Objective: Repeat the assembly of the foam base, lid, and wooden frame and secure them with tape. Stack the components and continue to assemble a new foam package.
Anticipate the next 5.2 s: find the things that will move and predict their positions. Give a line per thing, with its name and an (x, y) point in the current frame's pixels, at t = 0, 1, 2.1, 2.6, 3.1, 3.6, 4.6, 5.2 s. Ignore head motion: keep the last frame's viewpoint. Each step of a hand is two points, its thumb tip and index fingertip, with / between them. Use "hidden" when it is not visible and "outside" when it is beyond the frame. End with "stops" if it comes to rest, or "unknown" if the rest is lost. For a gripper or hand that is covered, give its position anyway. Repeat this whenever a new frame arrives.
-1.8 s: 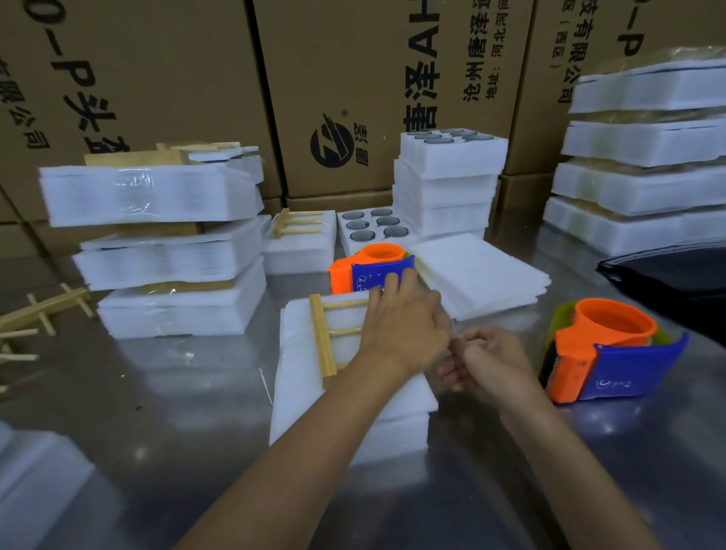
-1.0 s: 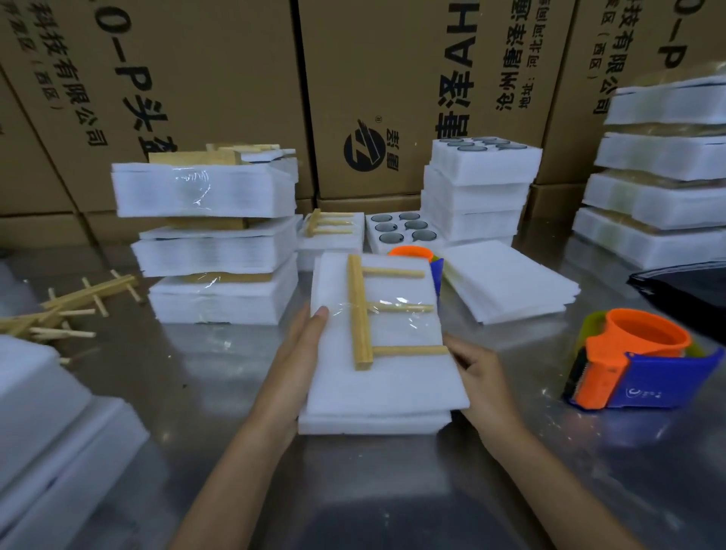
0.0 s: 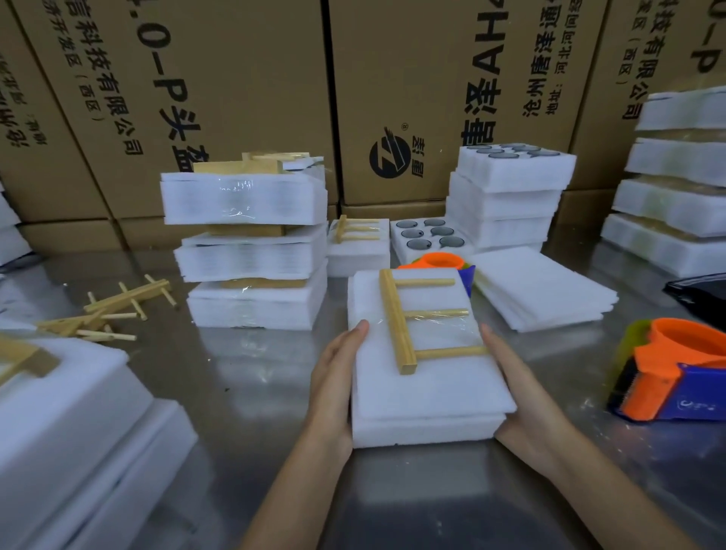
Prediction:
taped white foam package with wooden rack: (423, 354) (418, 337) (363, 218) stops
white foam tray with six cups: (429, 238) (429, 238) (429, 238) (429, 238) (426, 234) (430, 230) (414, 177) (428, 380)
left hand: (374, 327)/(373, 332) (342, 324)/(369, 327) (351, 313)/(358, 321) (352, 313)/(361, 321) (351, 313)/(361, 322) (352, 315)/(361, 323) (333, 297)/(344, 292) (379, 324)/(371, 310)
right hand: (472, 327)/(436, 329) (462, 350)/(437, 335) (388, 200)/(399, 219) (427, 248)/(430, 241) (420, 250)/(433, 252) (426, 227)/(427, 225) (443, 192)/(435, 191) (409, 436)/(420, 384)

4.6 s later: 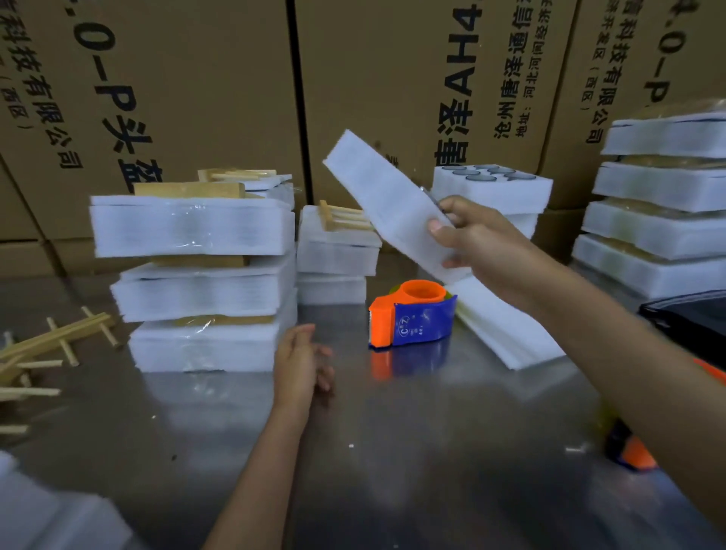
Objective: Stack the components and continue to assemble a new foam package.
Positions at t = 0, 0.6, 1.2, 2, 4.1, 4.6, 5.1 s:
white foam tray with six cups: (397, 208) (421, 451) (418, 437) (424, 499) stops
thin white foam lid sheet: (510, 324) (510, 324) (521, 310) (373, 354) (416, 404) stops
wooden rack with three pegs: hidden hidden hidden hidden (118, 419) (348, 366) (394, 375)
left hand: (305, 334)/(316, 327) (358, 367)/(348, 349) (349, 363)/(349, 349) (298, 333)/(333, 341) unknown
right hand: (427, 221)/(418, 220) (402, 532)/(412, 455) (521, 356)/(529, 328) (366, 410)/(396, 412) (140, 385)/(164, 389) (372, 293)/(367, 319) (431, 331)/(428, 325)

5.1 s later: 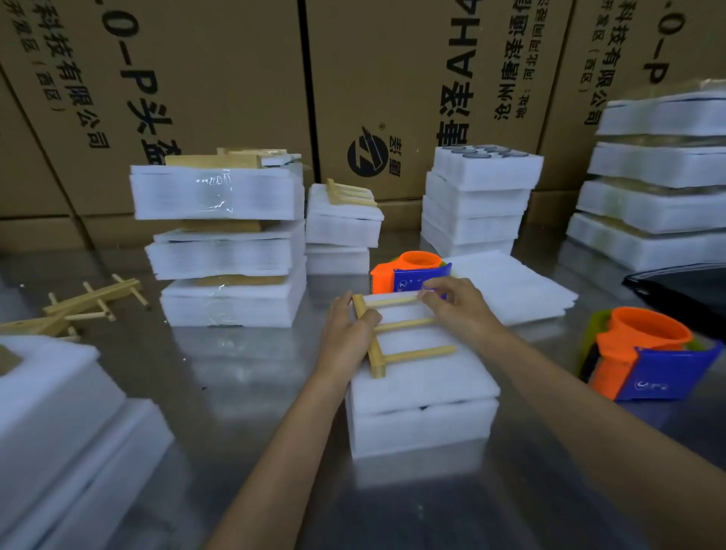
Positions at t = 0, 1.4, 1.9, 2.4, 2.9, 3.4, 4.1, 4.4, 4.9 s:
wooden rack with three pegs: (391, 329) (410, 332) stops
orange and blue tape dispenser: (408, 274) (419, 240) (471, 242) (552, 276) (531, 302) (530, 310) (536, 291) (598, 272) (636, 266)
left hand: (377, 310)/(355, 291) (359, 247)/(379, 236) (404, 162)/(415, 204) (248, 262)/(257, 277) (301, 360)/(296, 381) (337, 364)/(306, 333) (434, 304)/(428, 288) (431, 309)/(424, 290) (442, 315)/(427, 284)
right hand: (424, 289)/(422, 285) (438, 268)/(433, 232) (493, 163)/(462, 220) (503, 209)/(529, 246) (475, 268)/(514, 273) (477, 279)/(504, 274) (493, 254)/(511, 263) (540, 233)/(571, 244) (595, 242)/(604, 234)

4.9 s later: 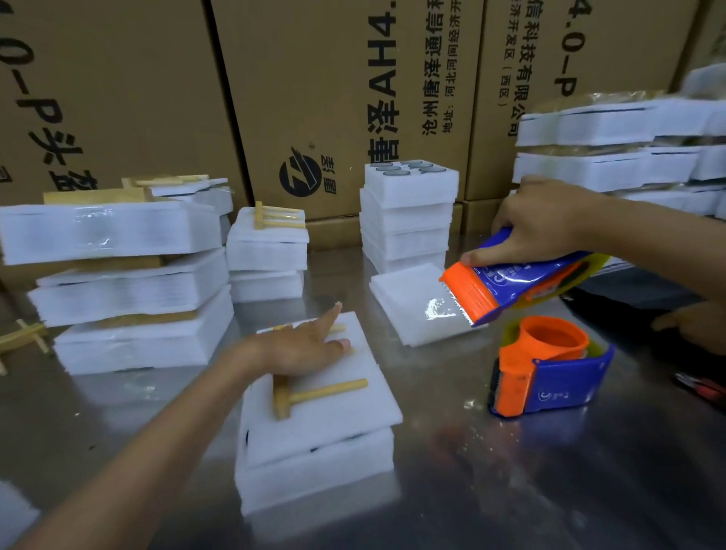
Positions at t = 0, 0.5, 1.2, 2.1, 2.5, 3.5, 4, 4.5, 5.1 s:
white foam tray with six cups: (318, 468) (318, 468) (318, 468) (318, 468) (318, 468) (319, 464) (314, 468) (266, 445) (244, 376)
thin white foam lid sheet: (321, 388) (321, 388) (321, 388) (321, 388) (321, 388) (315, 386) (309, 388) (255, 359) (242, 302)
wooden rack with three pegs: (301, 382) (301, 382) (301, 382) (301, 382) (301, 382) (292, 366) (287, 368) (218, 343) (225, 287)
orange and blue tape dispenser: (520, 281) (511, 289) (399, 241) (331, 296) stops
left hand: (351, 341)/(342, 308) (438, 309)/(423, 313) (420, 323)/(416, 317) (361, 319)/(364, 306) (383, 314)/(400, 318) (282, 340)/(267, 339) (284, 343)/(286, 337) (222, 328)/(227, 311) (194, 327)/(217, 319)
right hand: (474, 261)/(501, 248) (447, 274)/(495, 245) (366, 218)/(420, 216) (380, 245)/(385, 309) (424, 309)/(431, 326) (432, 342)/(444, 350) (390, 381)/(386, 379) (340, 335)/(331, 337) (312, 277)/(309, 292)

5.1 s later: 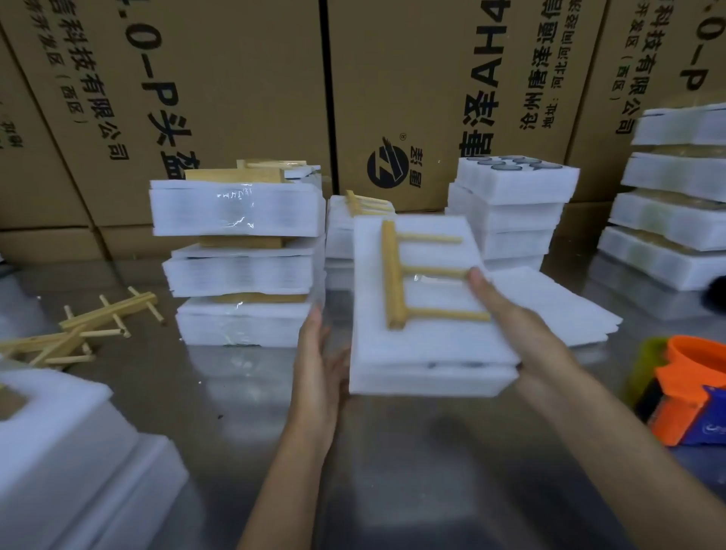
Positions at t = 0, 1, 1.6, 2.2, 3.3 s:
white foam tray with six cups: (429, 369) (370, 201) stops
thin white foam lid sheet: (428, 290) (374, 180) (369, 175) stops
wooden rack with three pegs: (419, 273) (377, 171) (371, 165) stops
white foam tray with six cups: (516, 179) (516, 179) (516, 179) (516, 179) (494, 156)
left hand: (327, 311)/(338, 304) (354, 330)/(350, 333) (353, 331)/(350, 337) (357, 334)/(352, 341) (353, 319)/(351, 322)
right hand: (470, 271)/(451, 286) (404, 171)/(388, 187) (393, 167)/(405, 204) (504, 325)/(545, 294) (494, 210)/(502, 168)

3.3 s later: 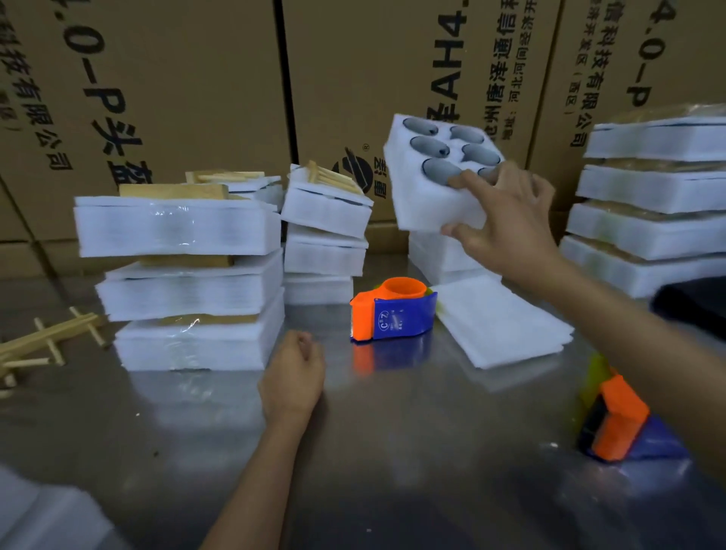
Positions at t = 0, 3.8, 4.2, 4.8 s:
white foam tray with six cups: (442, 172) (400, 488) stops
wooden rack with three pegs: (11, 369) (11, 369) outside (199, 353)
right hand: (443, 227)/(450, 185) (25, 370)/(37, 334) (13, 396)/(18, 383) (214, 302)/(206, 314)

